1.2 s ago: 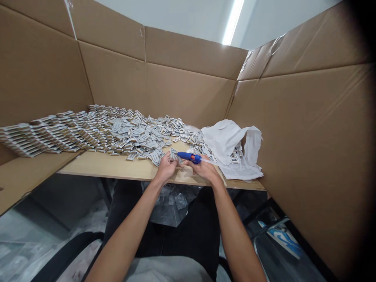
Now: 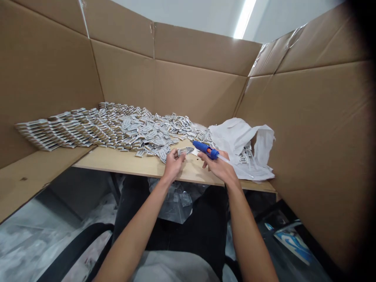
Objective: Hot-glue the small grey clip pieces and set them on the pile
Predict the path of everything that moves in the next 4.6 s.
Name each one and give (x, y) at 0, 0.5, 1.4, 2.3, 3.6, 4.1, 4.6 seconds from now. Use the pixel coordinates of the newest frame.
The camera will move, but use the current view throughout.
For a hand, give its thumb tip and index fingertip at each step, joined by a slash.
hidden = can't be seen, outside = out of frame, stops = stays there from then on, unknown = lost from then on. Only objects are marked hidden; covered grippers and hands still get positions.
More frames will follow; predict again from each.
blue hot glue gun: (206, 149) (201, 155) (200, 155) (198, 156) (214, 146) (212, 147) (213, 149)
small grey clip piece: (184, 151) (185, 156) (184, 157) (184, 157) (189, 157) hidden hidden
left hand: (187, 152)/(183, 154) (188, 153)/(182, 157) (187, 153)/(182, 157) (186, 154)/(181, 157) (190, 156)/(187, 160) (156, 118)/(156, 114) (166, 123)/(164, 119)
right hand: (199, 153)/(203, 160) (194, 158)/(202, 169) (193, 159)/(199, 168) (191, 159)/(197, 167) (207, 145)/(209, 153) (207, 147)/(208, 156) (209, 148)/(208, 155)

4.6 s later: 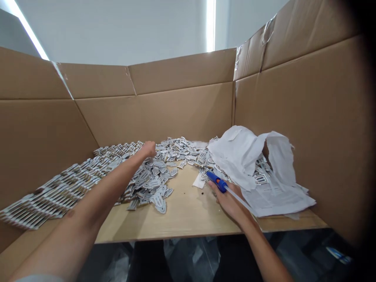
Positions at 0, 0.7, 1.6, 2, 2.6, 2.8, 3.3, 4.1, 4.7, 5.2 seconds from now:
blue hot glue gun: (217, 181) (220, 178) (194, 189) (200, 187) (209, 183) (205, 185) (207, 187) (201, 188) (209, 184) (209, 186)
small grey clip piece: hidden hidden (171, 186) (159, 198) (182, 193) (186, 197) (190, 199) stops
left hand: (160, 155)/(158, 151) (184, 164)/(184, 158) (173, 186)/(172, 185) (160, 196)/(160, 194) (184, 196)/(184, 184) (191, 197)/(189, 190) (198, 202)/(191, 196) (198, 202)/(194, 197) (191, 198)/(190, 196) (192, 199)/(187, 191)
right hand: (212, 182)/(214, 190) (213, 180)/(217, 192) (193, 203)/(193, 198) unknown

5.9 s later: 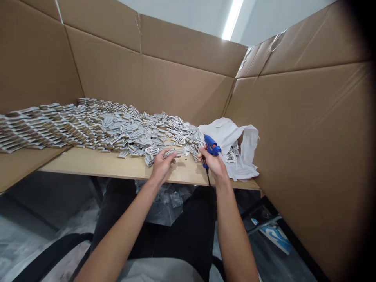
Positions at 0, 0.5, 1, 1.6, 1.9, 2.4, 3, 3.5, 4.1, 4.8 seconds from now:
blue hot glue gun: (212, 146) (200, 150) (193, 154) (192, 155) (192, 154) (191, 155) (185, 157) (198, 151) (193, 156) (193, 151)
left hand: (179, 152)/(174, 150) (181, 153)/(176, 151) (182, 158)/(179, 155) (181, 158)/(181, 155) (180, 158)/(181, 155) (179, 159)/(180, 155) (180, 157)/(180, 153) (180, 154)/(175, 156) stops
right hand: (199, 147)/(202, 150) (197, 153)/(194, 161) (189, 157)/(188, 165) (186, 158)/(189, 164) (186, 159)/(190, 165) (185, 158)/(188, 165) (179, 162)/(183, 164) (191, 156)/(197, 160) (187, 161)/(191, 165) (185, 158)/(185, 154)

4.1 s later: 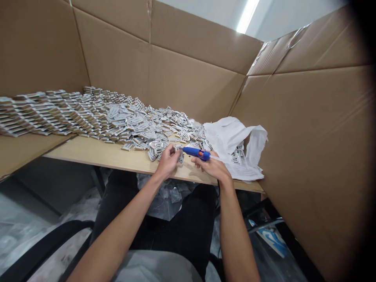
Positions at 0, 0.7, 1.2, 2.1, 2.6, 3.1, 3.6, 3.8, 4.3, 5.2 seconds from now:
blue hot glue gun: (197, 154) (198, 148) (202, 145) (200, 153) (199, 154) (199, 154) (192, 159) (190, 160) (208, 143) (204, 143)
left hand: (182, 151)/(178, 153) (187, 151)/(180, 153) (190, 154)/(183, 155) (186, 153)/(181, 154) (186, 153)/(182, 153) (185, 153)/(182, 153) (183, 153)/(182, 153) (183, 152)/(182, 153) (186, 152)/(182, 153) (186, 151)/(185, 156)
right hand: (191, 158)/(195, 162) (189, 154)/(190, 151) (196, 150)/(197, 151) (194, 159)/(199, 163) (193, 159)/(199, 163) (192, 159)/(198, 164) (188, 164)/(193, 166) (193, 167)/(193, 169) (196, 146)/(198, 152) (196, 148)/(197, 151)

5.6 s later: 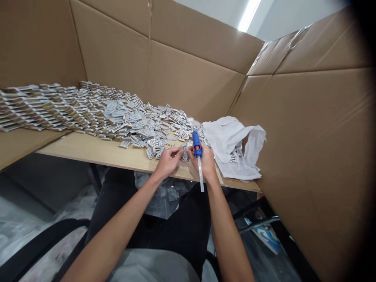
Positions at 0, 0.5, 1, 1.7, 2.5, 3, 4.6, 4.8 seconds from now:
blue hot glue gun: (197, 144) (200, 143) (209, 142) (204, 147) (214, 145) (216, 145) (182, 152) (177, 150)
small grey clip piece: (185, 154) (186, 153) (185, 153) (186, 151) (153, 125) hidden hidden hidden
left hand: (186, 150)/(186, 157) (186, 150)/(186, 159) (185, 149)/(185, 157) (188, 150)/(183, 151) (154, 125)/(153, 128) (125, 96)/(120, 94) (162, 152)/(159, 152) (161, 149)/(158, 149)
right hand: (189, 150)/(191, 150) (192, 148)/(194, 151) (202, 145)/(202, 147) (195, 151)/(199, 154) (204, 148)/(204, 149) (205, 148)/(206, 149) (183, 160)/(182, 154) (180, 158)/(179, 154)

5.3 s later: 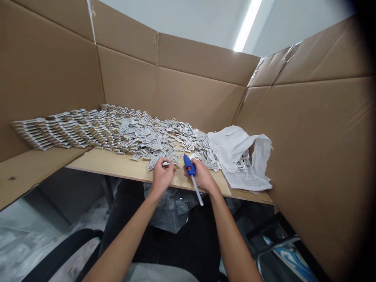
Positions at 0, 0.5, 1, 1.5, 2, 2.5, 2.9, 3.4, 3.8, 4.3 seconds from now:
blue hot glue gun: (189, 165) (192, 165) (198, 166) (206, 153) (196, 156) (198, 155) (195, 162) (193, 163) stops
small grey clip piece: (169, 164) (171, 164) (181, 162) (183, 162) (181, 163) (178, 162) (175, 162) stops
left hand: (173, 164)/(171, 162) (176, 164)/(172, 160) (183, 163)/(181, 158) (187, 166)/(183, 159) (187, 164)/(182, 159) (186, 161)/(180, 159) (183, 160)/(181, 162) (184, 164)/(182, 164) stops
right hand: (189, 172)/(191, 168) (191, 174)/(192, 169) (196, 175)/(197, 173) (194, 160)/(198, 159) (189, 161)/(191, 161) (191, 158)/(194, 160) (190, 165)/(192, 174) (189, 167)/(190, 175) stops

